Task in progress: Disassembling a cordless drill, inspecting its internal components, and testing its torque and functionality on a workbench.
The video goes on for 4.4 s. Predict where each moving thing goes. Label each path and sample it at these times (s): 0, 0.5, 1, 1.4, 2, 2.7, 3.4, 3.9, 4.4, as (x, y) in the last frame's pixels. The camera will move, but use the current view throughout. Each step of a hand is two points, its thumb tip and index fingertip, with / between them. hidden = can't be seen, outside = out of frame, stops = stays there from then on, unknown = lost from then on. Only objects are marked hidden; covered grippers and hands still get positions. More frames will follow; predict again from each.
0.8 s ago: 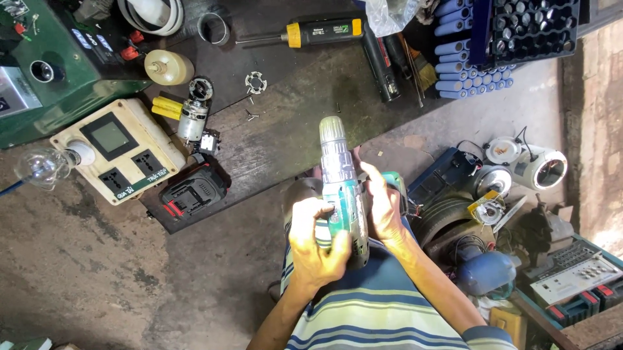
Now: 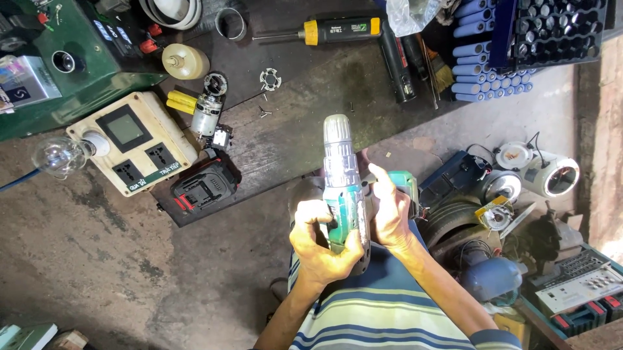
teal cordless drill: (346, 195) (343, 210) (344, 211) (344, 211) (354, 203) (347, 199) (349, 198) (341, 191) (345, 194)
left hand: (354, 232)/(325, 220) (337, 240)/(331, 185) (342, 246)/(339, 204) (340, 232)/(340, 199) (338, 218)/(341, 181) (359, 251)/(330, 218) (319, 193)/(298, 157) (313, 176)/(322, 150) (326, 196)/(330, 156)
right hand: (378, 187)/(374, 167) (373, 198)/(366, 178) (373, 197)/(362, 177) (376, 197)/(364, 178) (362, 199)/(362, 181) (365, 193)/(359, 183) (362, 189)/(352, 193) (357, 203)/(357, 188) (348, 215)/(354, 185)

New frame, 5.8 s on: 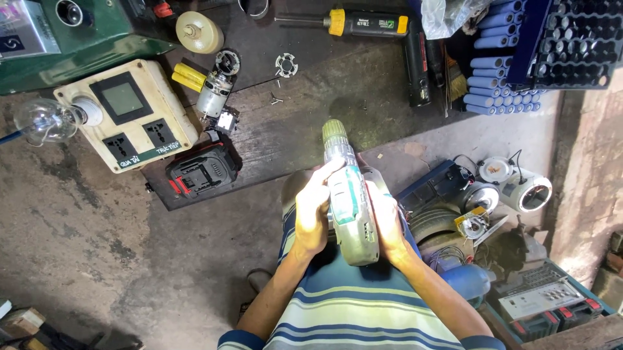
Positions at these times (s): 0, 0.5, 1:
left hand: (329, 193)/(341, 161) (344, 216)/(347, 180) (343, 217)/(348, 183)
right hand: (353, 206)/(356, 186) (354, 204)/(362, 180) (365, 197)/(366, 180)

